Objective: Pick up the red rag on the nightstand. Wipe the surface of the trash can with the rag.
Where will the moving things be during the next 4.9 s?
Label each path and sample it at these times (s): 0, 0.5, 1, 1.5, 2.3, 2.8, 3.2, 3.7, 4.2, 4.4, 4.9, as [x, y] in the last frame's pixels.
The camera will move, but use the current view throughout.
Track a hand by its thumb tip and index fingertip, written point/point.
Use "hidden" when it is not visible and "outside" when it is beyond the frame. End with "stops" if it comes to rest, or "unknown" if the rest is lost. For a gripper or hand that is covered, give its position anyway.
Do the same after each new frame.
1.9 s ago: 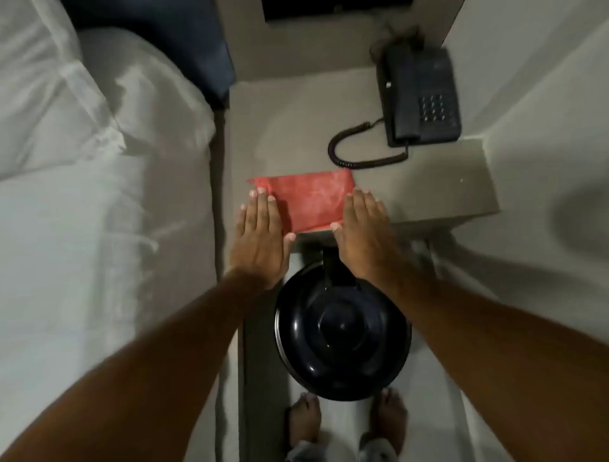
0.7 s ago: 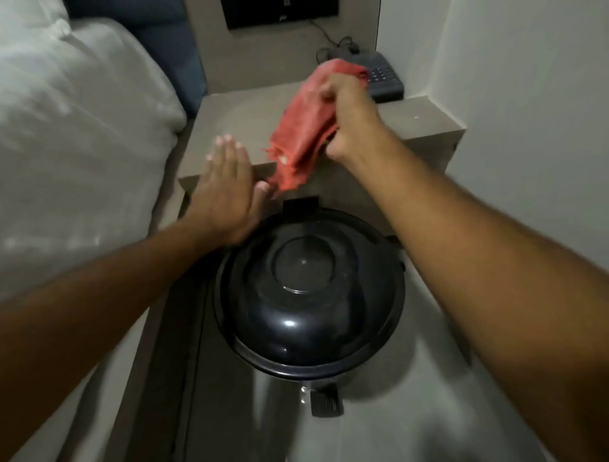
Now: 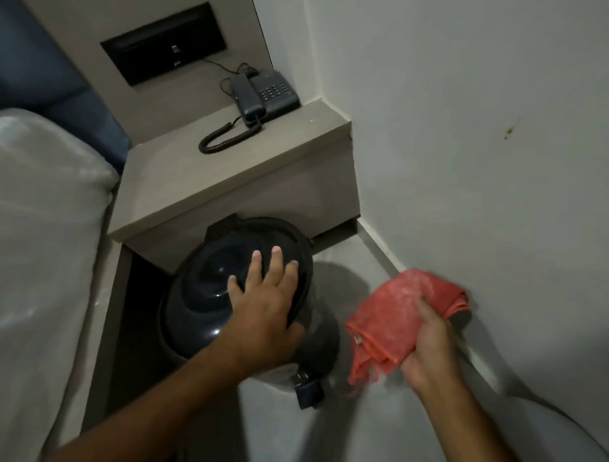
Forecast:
red rag: [402, 319] [303, 295] [382, 316] [312, 316] [389, 323] [389, 295] [363, 300] [301, 334] [323, 302] [345, 291] [344, 270]
black pedal trash can: [249, 305] [287, 317] [296, 314] [302, 311] [313, 310] [311, 319] [288, 320] [285, 312] [312, 294] [311, 291] [309, 290]
left hand: [296, 320]/[293, 255] [231, 295]/[215, 248] [243, 321]/[234, 244] [237, 303]/[240, 247] [254, 311]/[261, 249] [234, 329]/[249, 265] [223, 338]/[237, 272] [215, 319]/[222, 262] [270, 255]/[266, 223] [257, 326]/[244, 245] [282, 281]/[247, 219]
right hand: [414, 288]/[402, 287] [252, 297]/[258, 258] [344, 308]/[365, 285] [268, 342]/[274, 298] [359, 278]/[370, 271] [372, 272]/[364, 296] [335, 304]/[334, 285] [275, 384]/[264, 338] [274, 323]/[281, 280] [301, 304]/[312, 265] [303, 276]/[311, 239]

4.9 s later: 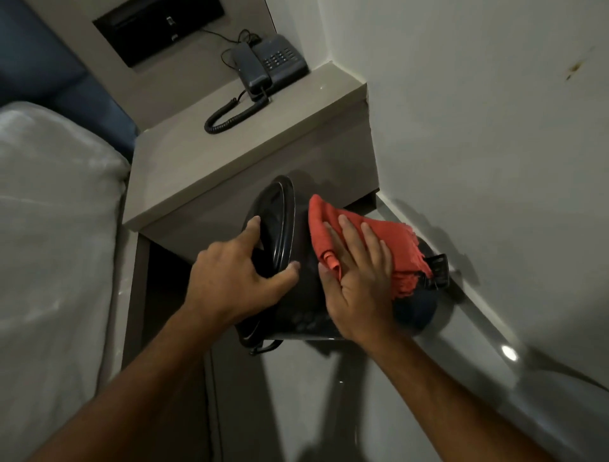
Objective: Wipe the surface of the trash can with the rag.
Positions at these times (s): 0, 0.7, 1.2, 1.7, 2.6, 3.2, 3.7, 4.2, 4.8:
red rag: [366, 250] [387, 275] [368, 258] [400, 275] [354, 272] [356, 289] [373, 263] [395, 247] [385, 261]
black pedal trash can: [328, 271] [302, 281] [296, 277] [299, 284] [300, 292] [299, 294] [299, 285] [315, 260] [293, 264]
left hand: [300, 265]/[258, 200] [264, 247]/[239, 203] [252, 343]/[236, 230] [270, 259]/[251, 195] [265, 262]/[241, 203] [256, 259]/[238, 208] [271, 248]/[249, 199] [304, 309]/[284, 209] [305, 229]/[242, 197]
right hand: [321, 258]/[328, 219] [352, 283]/[364, 247] [337, 253]/[346, 222] [373, 280]/[384, 246] [330, 303]/[325, 262] [333, 333]/[320, 300] [340, 268]/[333, 238] [380, 235]/[366, 230] [377, 276]/[378, 265]

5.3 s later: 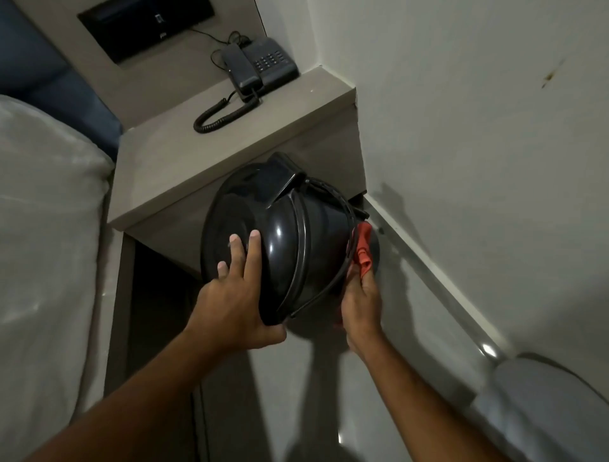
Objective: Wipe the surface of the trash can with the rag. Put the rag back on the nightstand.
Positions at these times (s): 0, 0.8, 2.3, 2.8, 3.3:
red rag: [363, 255] [354, 337] outside [65, 17] [151, 136]
black pedal trash can: [287, 243] [291, 263] [256, 263] stops
left hand: [290, 326]/[253, 230] [288, 304]/[266, 241] outside [20, 7]/[22, 22] [129, 148]/[128, 142]
right hand: [353, 262]/[357, 243] [363, 311]/[352, 308] outside [140, 14]/outside [173, 137]/[178, 135]

